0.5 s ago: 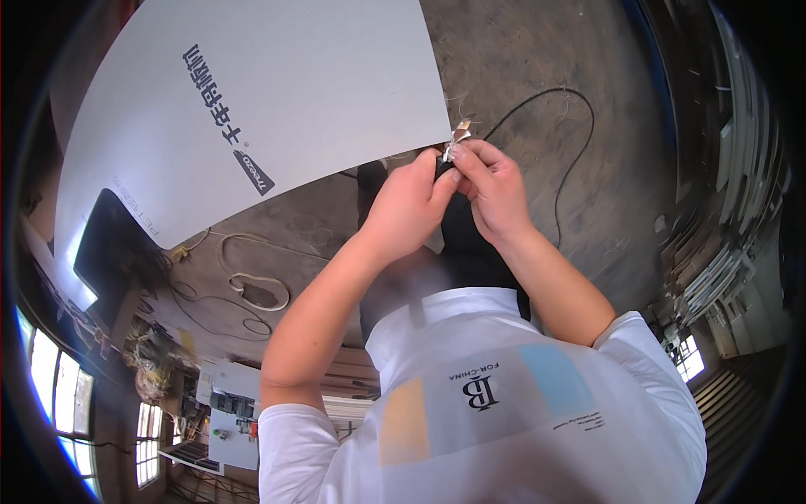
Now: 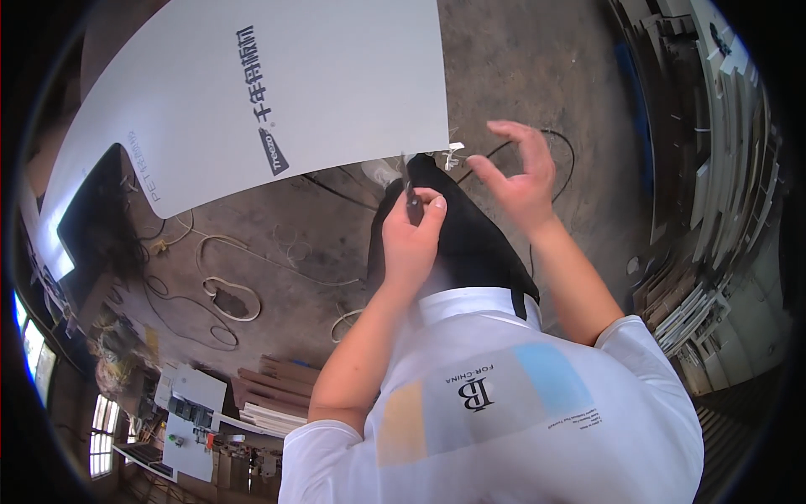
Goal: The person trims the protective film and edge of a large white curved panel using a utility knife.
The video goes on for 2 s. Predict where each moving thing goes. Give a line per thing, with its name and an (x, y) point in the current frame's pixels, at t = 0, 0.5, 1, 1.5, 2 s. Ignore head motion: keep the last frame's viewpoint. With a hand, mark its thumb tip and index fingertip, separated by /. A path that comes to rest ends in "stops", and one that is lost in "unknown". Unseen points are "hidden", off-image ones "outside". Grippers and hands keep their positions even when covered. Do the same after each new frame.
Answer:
black-handled utility knife: (411, 195) (395, 150) (405, 173) (442, 175) (442, 184)
left hand: (440, 200)/(438, 201) (421, 135)/(423, 142) (415, 168)/(418, 170) (451, 186)/(436, 183) (448, 190)/(440, 192)
right hand: (480, 152)/(497, 130) (452, 140)/(432, 115) (458, 144)/(436, 128) (419, 45)/(420, 54) (414, 45)/(418, 66)

